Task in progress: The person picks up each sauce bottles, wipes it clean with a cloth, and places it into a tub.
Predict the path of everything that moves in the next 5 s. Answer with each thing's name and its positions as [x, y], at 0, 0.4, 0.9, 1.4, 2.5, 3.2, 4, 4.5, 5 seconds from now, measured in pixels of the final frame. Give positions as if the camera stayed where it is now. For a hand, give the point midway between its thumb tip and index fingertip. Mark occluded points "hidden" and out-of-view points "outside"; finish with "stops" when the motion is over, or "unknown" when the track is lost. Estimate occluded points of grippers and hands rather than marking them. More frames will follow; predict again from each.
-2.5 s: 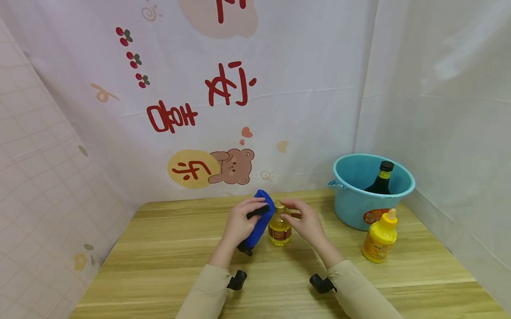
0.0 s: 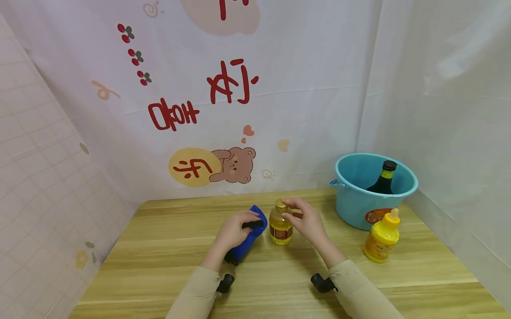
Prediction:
blue cloth with black trim: [249, 237] [257, 222] [264, 226] [263, 228] [258, 234] [255, 243] [256, 249] [254, 247] [249, 236]
left hand: [257, 225] [264, 209] [271, 213] [270, 215] [266, 222] [263, 232] [263, 241] [262, 240] [257, 224]

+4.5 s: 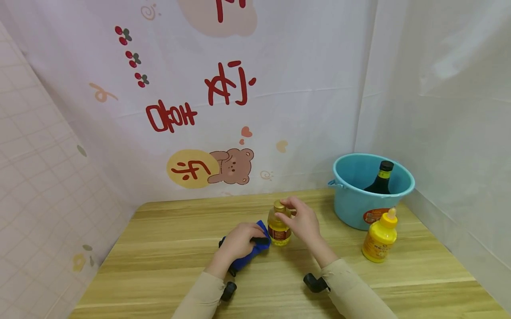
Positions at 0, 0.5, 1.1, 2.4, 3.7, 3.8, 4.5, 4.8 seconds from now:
blue cloth with black trim: [252, 248] [247, 237] [253, 227] [255, 235] [253, 248] [254, 249] [252, 249] [251, 234]
left hand: [260, 241] [255, 225] [261, 216] [264, 225] [260, 240] [260, 241] [260, 241] [258, 223]

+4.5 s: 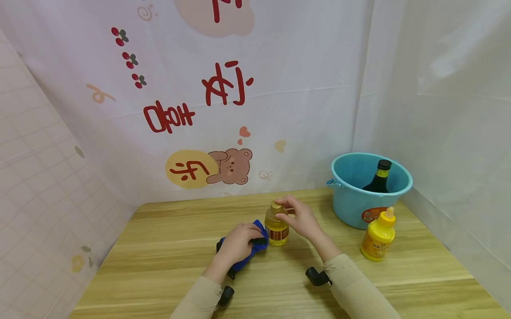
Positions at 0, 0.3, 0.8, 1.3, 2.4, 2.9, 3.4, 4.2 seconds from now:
blue cloth with black trim: [251, 249] [249, 234] [260, 227] [259, 230] [253, 243] [252, 246] [253, 250] [252, 252]
left hand: [258, 241] [256, 222] [266, 215] [265, 218] [261, 232] [261, 236] [260, 243] [259, 244]

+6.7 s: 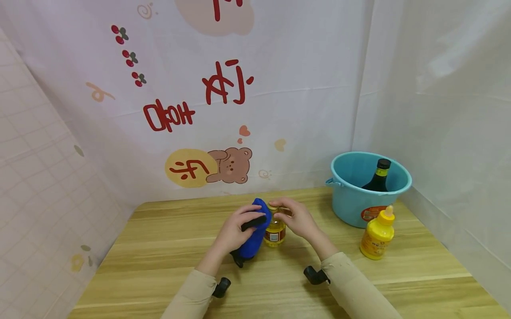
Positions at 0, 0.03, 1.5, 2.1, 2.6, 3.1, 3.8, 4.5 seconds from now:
blue cloth with black trim: [255, 235] [255, 235] [247, 244] [248, 251] [245, 245] [249, 224] [251, 229] [248, 242]
left hand: [262, 223] [261, 223] [255, 235] [256, 245] [251, 237] [256, 213] [259, 222] [256, 232]

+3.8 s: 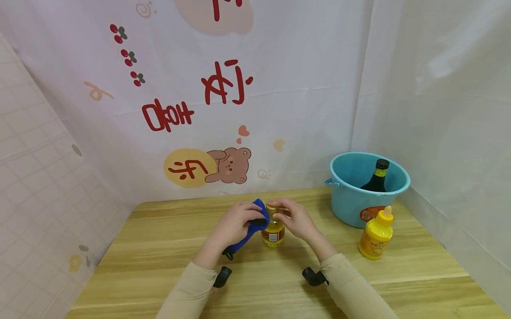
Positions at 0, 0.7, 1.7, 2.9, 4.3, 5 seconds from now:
blue cloth with black trim: [250, 229] [247, 242] [248, 252] [241, 233] [254, 235] [250, 245]
left hand: [258, 222] [255, 232] [256, 247] [247, 221] [262, 224] [259, 234]

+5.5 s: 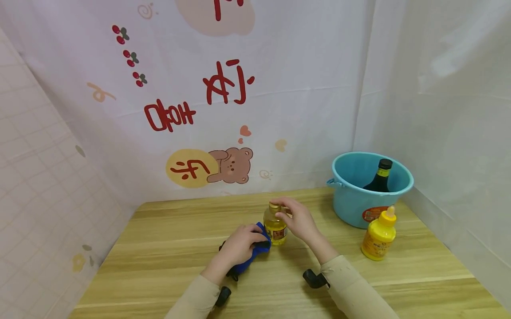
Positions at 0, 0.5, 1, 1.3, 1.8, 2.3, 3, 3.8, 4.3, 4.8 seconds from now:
blue cloth with black trim: [252, 252] [248, 248] [248, 223] [249, 223] [250, 229] [249, 234] [247, 242] [248, 242] [248, 248] [248, 249]
left hand: [262, 244] [256, 239] [256, 212] [258, 213] [258, 221] [256, 224] [254, 232] [255, 233] [255, 240] [257, 242]

